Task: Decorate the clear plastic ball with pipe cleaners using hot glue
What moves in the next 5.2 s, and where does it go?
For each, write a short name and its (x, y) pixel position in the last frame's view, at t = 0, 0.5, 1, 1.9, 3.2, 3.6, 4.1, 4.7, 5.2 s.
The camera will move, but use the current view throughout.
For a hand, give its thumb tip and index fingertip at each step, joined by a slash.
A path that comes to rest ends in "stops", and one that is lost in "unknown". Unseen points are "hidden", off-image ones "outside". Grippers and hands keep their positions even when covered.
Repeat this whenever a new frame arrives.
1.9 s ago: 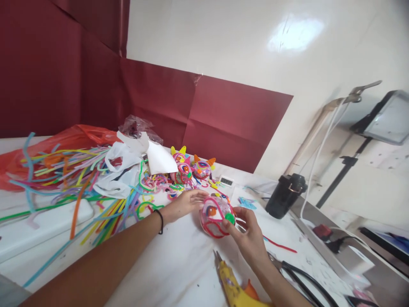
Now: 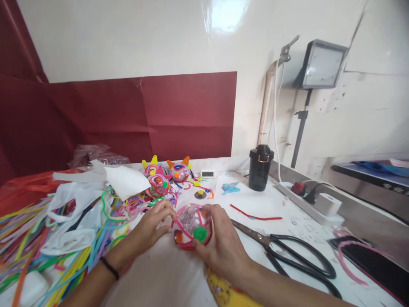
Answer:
left hand: (172, 223)/(174, 225) (172, 224)/(181, 225) (188, 231)/(191, 210) (188, 228)/(195, 209) (190, 229)/(197, 208) (191, 228)/(197, 207) (190, 228)/(197, 207) (191, 229)/(197, 208) (192, 231)/(196, 209)
right hand: (200, 237)/(201, 213) (201, 234)/(203, 210) (201, 233)/(205, 207) (196, 231)/(205, 207) (200, 231)/(198, 232) (200, 232)/(202, 240) (199, 231)/(198, 237) stops

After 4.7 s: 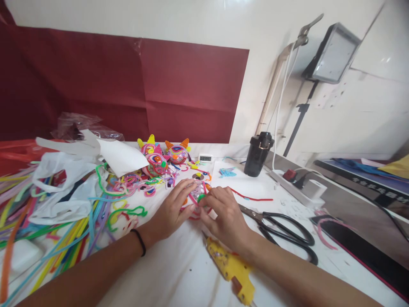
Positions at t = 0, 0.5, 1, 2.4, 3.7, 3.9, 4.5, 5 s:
left hand: (193, 203)/(200, 185) (194, 206)/(199, 185) (195, 204)/(199, 184) (195, 200)/(200, 182) (194, 200)/(202, 180) (194, 199)/(201, 180) (196, 196)/(201, 181) (197, 196)/(202, 180)
right hand: (202, 205)/(201, 211) (200, 206)/(200, 212) (202, 205)/(200, 203) (204, 202)/(202, 209) (206, 199)/(204, 204) stops

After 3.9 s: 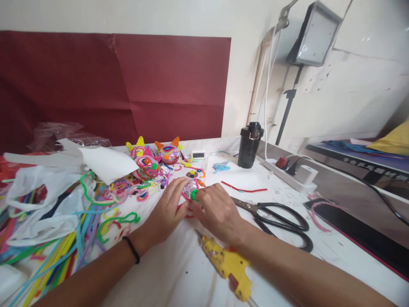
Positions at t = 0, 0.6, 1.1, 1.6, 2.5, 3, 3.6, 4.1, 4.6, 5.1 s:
left hand: (185, 200)/(191, 180) (187, 197)/(192, 180) (188, 196)/(193, 179) (186, 198)/(191, 178) (185, 198)/(194, 185) (185, 199)/(193, 186) (185, 199)/(194, 186) (188, 200)/(197, 186) (186, 200)/(189, 177) (174, 190)/(175, 168)
right hand: (195, 199)/(194, 204) (197, 198)/(196, 204) (198, 197)/(196, 202) (200, 198)/(196, 203) (210, 196)/(210, 187) (220, 201)/(215, 196) (241, 304)/(231, 246) (196, 200)/(196, 191) (194, 195)/(194, 183) (193, 196)/(197, 182)

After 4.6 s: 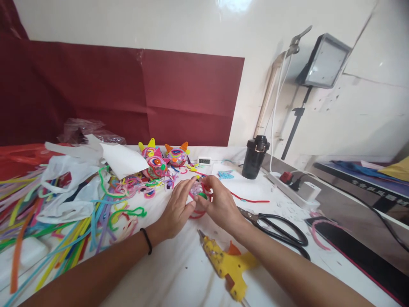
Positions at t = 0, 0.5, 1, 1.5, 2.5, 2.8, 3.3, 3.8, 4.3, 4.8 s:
yellow hot glue gun: (226, 263) (226, 263) (226, 263) (226, 263) (225, 262) (224, 262) (224, 239) (222, 235) stops
left hand: (192, 200)/(196, 180) (182, 189)/(184, 170) (193, 204)/(202, 186) (192, 201)/(202, 188) (193, 198)/(200, 187) stops
right hand: (199, 196)/(201, 185) (199, 197)/(204, 185) (198, 196)/(204, 182) (199, 195)/(205, 181) (260, 284)/(225, 247) (248, 269)/(224, 252) (229, 250)/(223, 240) (228, 242)/(222, 234) (227, 239)/(221, 232) (226, 239)/(218, 230)

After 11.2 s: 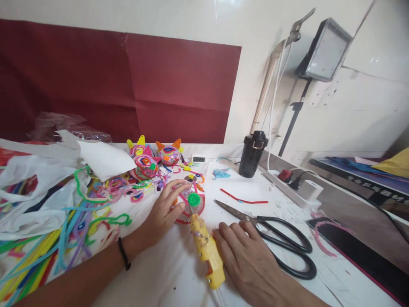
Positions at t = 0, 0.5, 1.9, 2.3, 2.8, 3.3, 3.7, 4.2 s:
yellow hot glue gun: (207, 249) (210, 251) (223, 278) stops
right hand: (226, 245)/(212, 234) (230, 244)/(215, 235) (228, 239)/(215, 229) (192, 201)/(191, 206) (192, 199)/(192, 207) (194, 200)/(193, 208) (193, 200)/(191, 206) (193, 201)/(189, 209)

